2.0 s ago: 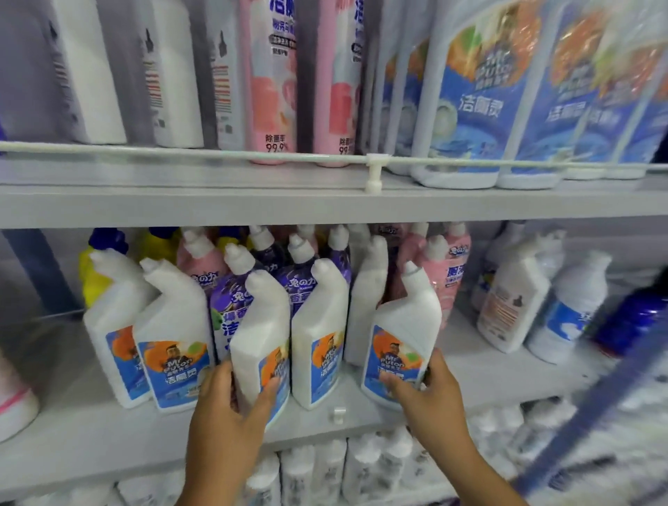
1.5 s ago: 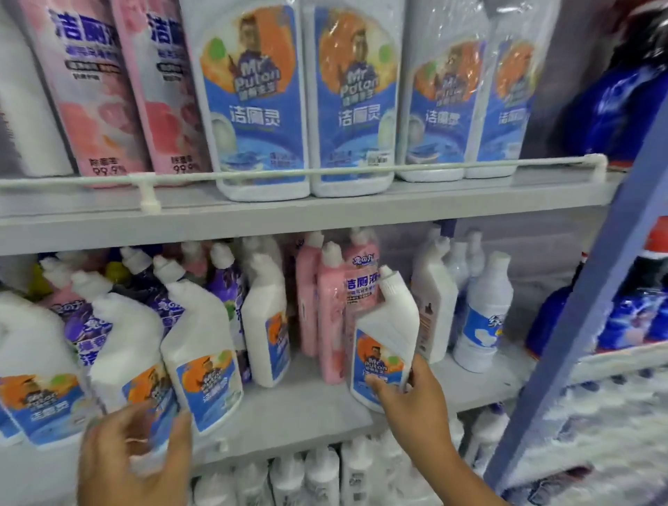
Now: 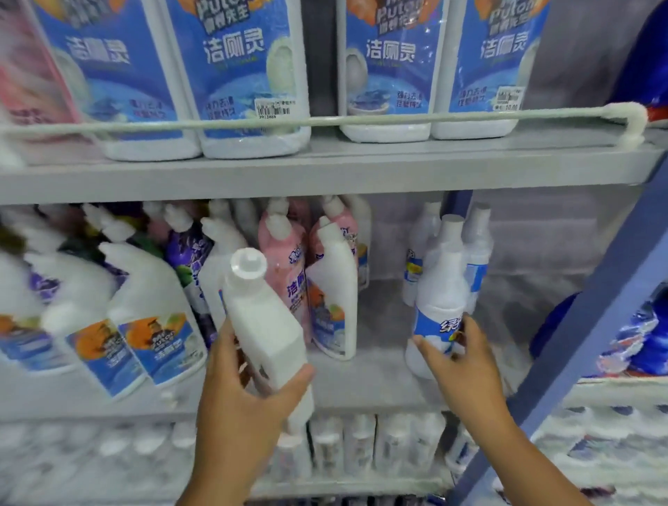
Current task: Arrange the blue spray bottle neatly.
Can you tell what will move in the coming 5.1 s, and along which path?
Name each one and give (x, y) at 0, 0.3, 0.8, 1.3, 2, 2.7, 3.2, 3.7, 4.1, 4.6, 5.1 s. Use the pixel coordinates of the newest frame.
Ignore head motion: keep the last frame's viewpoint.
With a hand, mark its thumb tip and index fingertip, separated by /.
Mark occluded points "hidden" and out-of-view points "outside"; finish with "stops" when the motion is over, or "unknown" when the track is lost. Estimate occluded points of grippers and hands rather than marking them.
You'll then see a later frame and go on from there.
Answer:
white angled-neck cleaner bottle: (268, 339) (227, 320) (233, 319) stops
round white bottle with blue label: (438, 313) (404, 306) (390, 313) (386, 324) (237, 473) hidden hidden hidden hidden outside outside
round white bottle with blue label: (449, 238) (449, 238) (449, 238) (434, 280) (372, 438) hidden hidden hidden hidden outside outside
left hand: (318, 375)/(260, 314) (265, 334)/(223, 315) (417, 354)/(377, 301) (411, 358)/(375, 308) outside/(232, 448) unknown
right hand: (418, 340)/(440, 313) (386, 337)/(407, 311) (406, 350)/(415, 323) (416, 306)/(433, 298) (354, 444)/(379, 403) unknown

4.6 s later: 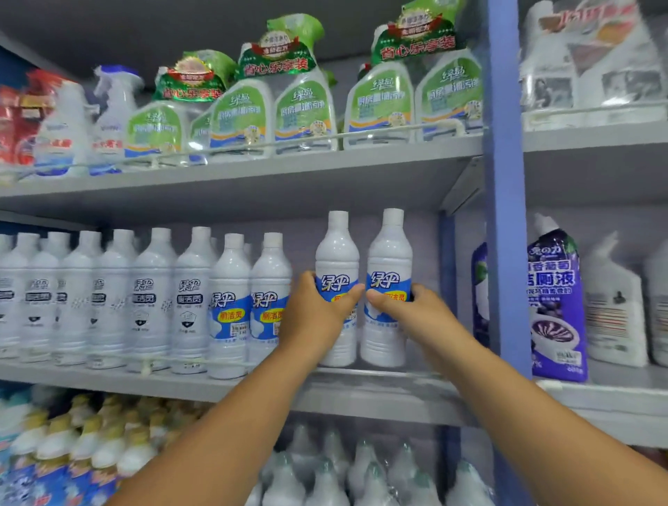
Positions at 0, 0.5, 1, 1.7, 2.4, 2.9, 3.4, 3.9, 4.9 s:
round white bottle with blue label: (336, 289) (335, 309) (334, 310) (315, 308) (314, 307) (313, 306) (307, 292) stops
round white bottle with blue label: (387, 289) (374, 308) (373, 310) (349, 307) (349, 308) (351, 306) (332, 313) stops
left hand: (362, 284)/(331, 287) (361, 289)/(322, 267) (345, 242)/(330, 244) (326, 241)/(315, 241) (325, 240)/(315, 235) (320, 259)/(300, 246) (342, 427)/(318, 381) outside outside
right hand: (369, 291)/(378, 293) (358, 315)/(368, 314) (361, 255)/(369, 263) (342, 254)/(347, 263) (342, 251)/(347, 259) (340, 270)/(359, 257) (397, 428)/(413, 374) outside outside

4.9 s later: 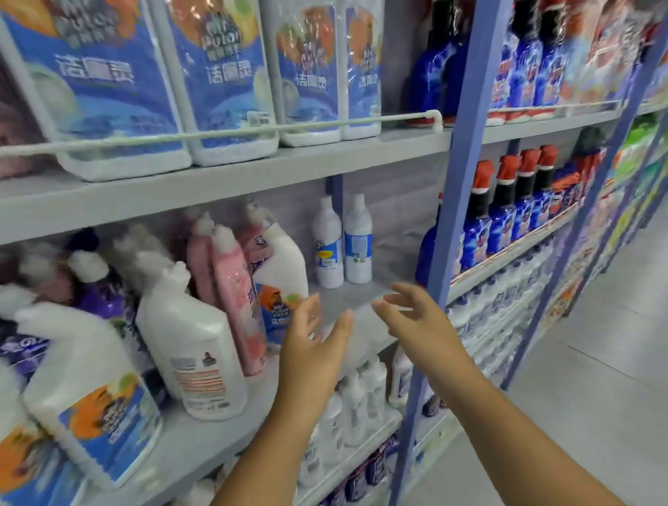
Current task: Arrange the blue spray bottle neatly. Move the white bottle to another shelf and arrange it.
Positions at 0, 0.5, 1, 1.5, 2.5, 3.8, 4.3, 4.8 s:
round white bottle with blue label: (328, 242) (335, 234) (331, 243) (346, 270) hidden hidden hidden hidden
round white bottle with blue label: (358, 240) (363, 232) (364, 234) (386, 267) hidden hidden hidden hidden
left hand: (347, 310)/(322, 288) (342, 250)/(332, 252) (346, 254)/(330, 247) (365, 286)/(340, 273) unknown
right hand: (377, 296)/(388, 279) (363, 251)/(376, 245) (350, 252)/(360, 241) (371, 289)/(382, 265) unknown

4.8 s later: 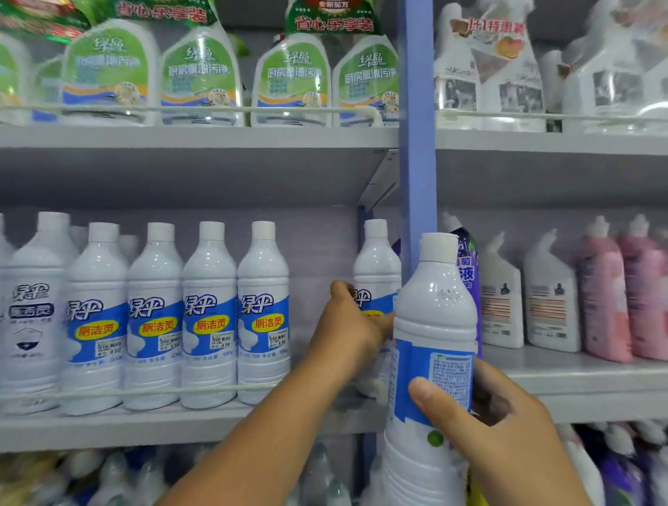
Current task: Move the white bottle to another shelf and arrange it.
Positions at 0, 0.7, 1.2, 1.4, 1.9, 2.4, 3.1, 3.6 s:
round white bottle with blue label: (431, 376) (351, 376) (319, 274) (324, 273) (325, 310) (323, 314) (315, 315) (315, 312)
left hand: (392, 309)/(361, 293) (400, 303)/(366, 275) (350, 217)/(327, 206) (355, 229)/(329, 212) (349, 235)/(315, 205) (344, 230)/(323, 239) (328, 230)/(324, 225) (325, 233)/(322, 234)
right hand: (421, 410)/(414, 362) (320, 395)/(341, 359) (359, 327)/(379, 271) (365, 332)/(380, 277) (378, 229)/(381, 206) (412, 216)/(398, 222) (362, 230)/(357, 237) (373, 236)/(370, 255)

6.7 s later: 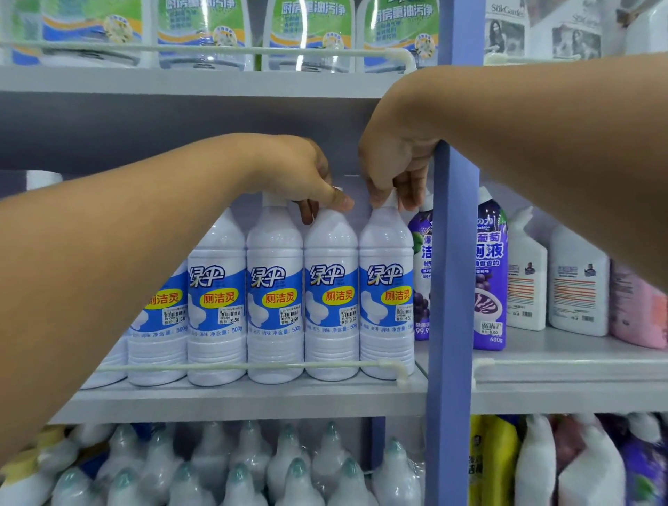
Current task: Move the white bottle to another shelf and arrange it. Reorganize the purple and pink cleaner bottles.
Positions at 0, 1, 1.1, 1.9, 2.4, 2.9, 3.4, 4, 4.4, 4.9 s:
left hand: (355, 203)/(326, 209) (351, 208)/(334, 204) (348, 205)/(330, 200) (317, 354)/(286, 305) outside outside outside outside outside outside

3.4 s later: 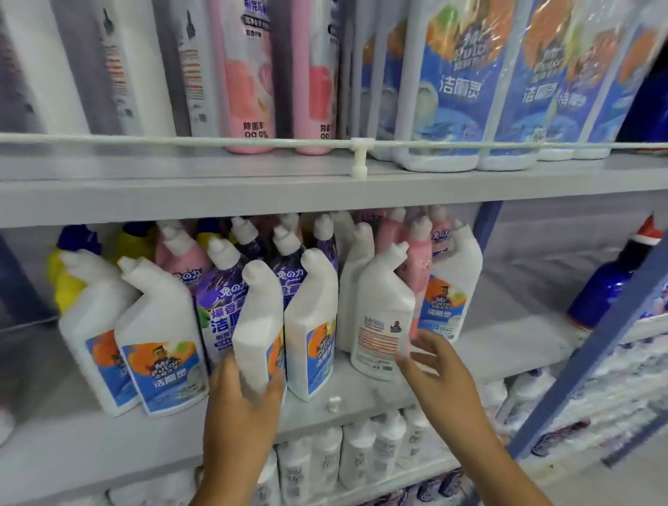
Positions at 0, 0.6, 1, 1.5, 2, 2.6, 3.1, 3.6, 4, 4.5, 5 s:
white angled-neck cleaner bottle: (259, 332) (256, 360) (268, 479) hidden outside outside outside stops
white angled-neck cleaner bottle: (382, 313) (390, 336) (446, 389) hidden outside outside outside stops
pink cleaner bottle: (244, 63) (244, 63) (244, 63) (244, 63) (244, 63) (244, 63) (244, 63) (247, 27) outside (71, 207) outside
pink cleaner bottle: (315, 63) (315, 63) (315, 63) (315, 63) (315, 63) (315, 63) (315, 63) (304, 32) outside (223, 188) (155, 360)
left hand: (281, 373)/(257, 348) (290, 386)/(258, 381) (320, 486)/(266, 471) unknown
right hand: (398, 355)/(409, 331) (381, 363)/(392, 334) (420, 432)/(439, 365) unknown

